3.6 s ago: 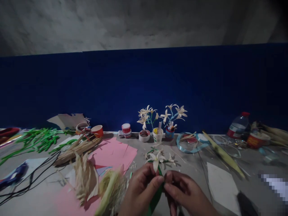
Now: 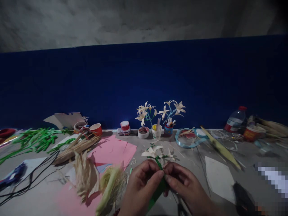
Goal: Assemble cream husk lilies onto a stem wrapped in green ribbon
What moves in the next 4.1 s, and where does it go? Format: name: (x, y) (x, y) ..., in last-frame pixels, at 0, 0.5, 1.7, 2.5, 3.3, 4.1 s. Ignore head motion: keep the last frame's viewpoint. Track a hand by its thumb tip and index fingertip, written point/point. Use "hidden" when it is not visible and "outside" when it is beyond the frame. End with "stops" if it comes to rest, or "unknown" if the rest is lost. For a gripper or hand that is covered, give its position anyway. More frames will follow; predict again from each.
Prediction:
cream husk lily on a stem with trailing green ribbon: (160, 166) (166, 165) (163, 162) (167, 178) (163, 173) (166, 173)
left hand: (163, 171)/(161, 179) (152, 169)/(156, 179) (161, 174)/(160, 169) (168, 193)/(164, 188) (166, 189)/(165, 191) (167, 188)/(164, 197)
right hand: (165, 177)/(165, 178) (170, 171)/(169, 171) (166, 168)/(167, 166) (170, 187)/(170, 182) (166, 184)/(166, 178) (168, 187)/(169, 191)

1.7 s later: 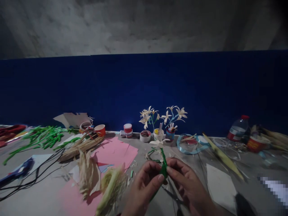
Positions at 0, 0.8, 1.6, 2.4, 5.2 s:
cream husk lily on a stem with trailing green ribbon: (164, 163) (167, 180) (164, 175) (166, 175) (138, 168)
left hand: (162, 174)/(161, 170) (168, 193)/(164, 189) (166, 189)/(164, 193) (167, 188)/(164, 198) (140, 174)/(142, 176)
right hand: (166, 168)/(167, 167) (170, 188)/(170, 183) (166, 185)/(167, 180) (168, 188)/(169, 193) (162, 159)/(157, 163)

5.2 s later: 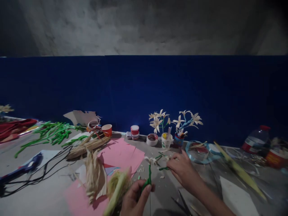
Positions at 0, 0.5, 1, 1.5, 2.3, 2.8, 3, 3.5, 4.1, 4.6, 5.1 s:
cream husk lily on a stem with trailing green ribbon: (149, 176) (168, 174) (171, 174) (174, 177) (178, 180) (180, 184) (181, 184) (182, 185) (184, 188) stops
cream husk lily with short green stem: (167, 168) (178, 171) (185, 175) (192, 184) (188, 179) (189, 179) (189, 179) (190, 179) (191, 182) (191, 183) (193, 184)
left hand: (152, 183)/(153, 186) (171, 183)/(170, 184) (174, 183)/(174, 185) (178, 188)/(178, 190) (181, 193)/(178, 196) (183, 195)/(180, 199) (185, 195)/(181, 200) (187, 197)/(184, 206) (190, 200)/(187, 210) (190, 202)/(189, 211) (190, 201)/(191, 211)
right hand: (172, 168)/(167, 171) (185, 178)/(175, 182) (184, 188)/(182, 184) (187, 190)/(186, 190) (184, 188)/(183, 190) (185, 186)/(183, 186) (184, 186)/(182, 185) (185, 188)/(185, 191) (188, 194)/(186, 196) stops

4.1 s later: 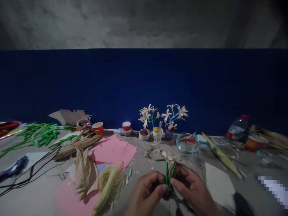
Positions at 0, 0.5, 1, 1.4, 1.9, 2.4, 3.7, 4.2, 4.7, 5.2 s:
cream husk lily on a stem with trailing green ribbon: (167, 174) (167, 174) (168, 174) (167, 174) (169, 176) (172, 178) (168, 174) (165, 174) stops
cream husk lily with short green stem: (174, 169) (174, 170) (175, 170) (175, 171) (179, 174) (181, 175) (177, 171) (175, 171) stops
left hand: (171, 184)/(170, 192) (170, 185)/(171, 194) (171, 184)/(172, 193) (171, 186)/(169, 192) (172, 187)/(169, 193) (172, 188)/(170, 196) (169, 183)/(166, 187) (167, 183)/(163, 190) (167, 182)/(162, 191) (166, 182)/(163, 189)
right hand: (171, 179)/(169, 181) (171, 179)/(169, 181) (172, 180)/(169, 181) (171, 180)/(169, 181) (173, 185)/(172, 181) (175, 186)/(175, 182) (173, 185)/(173, 183) (170, 182)/(169, 183) stops

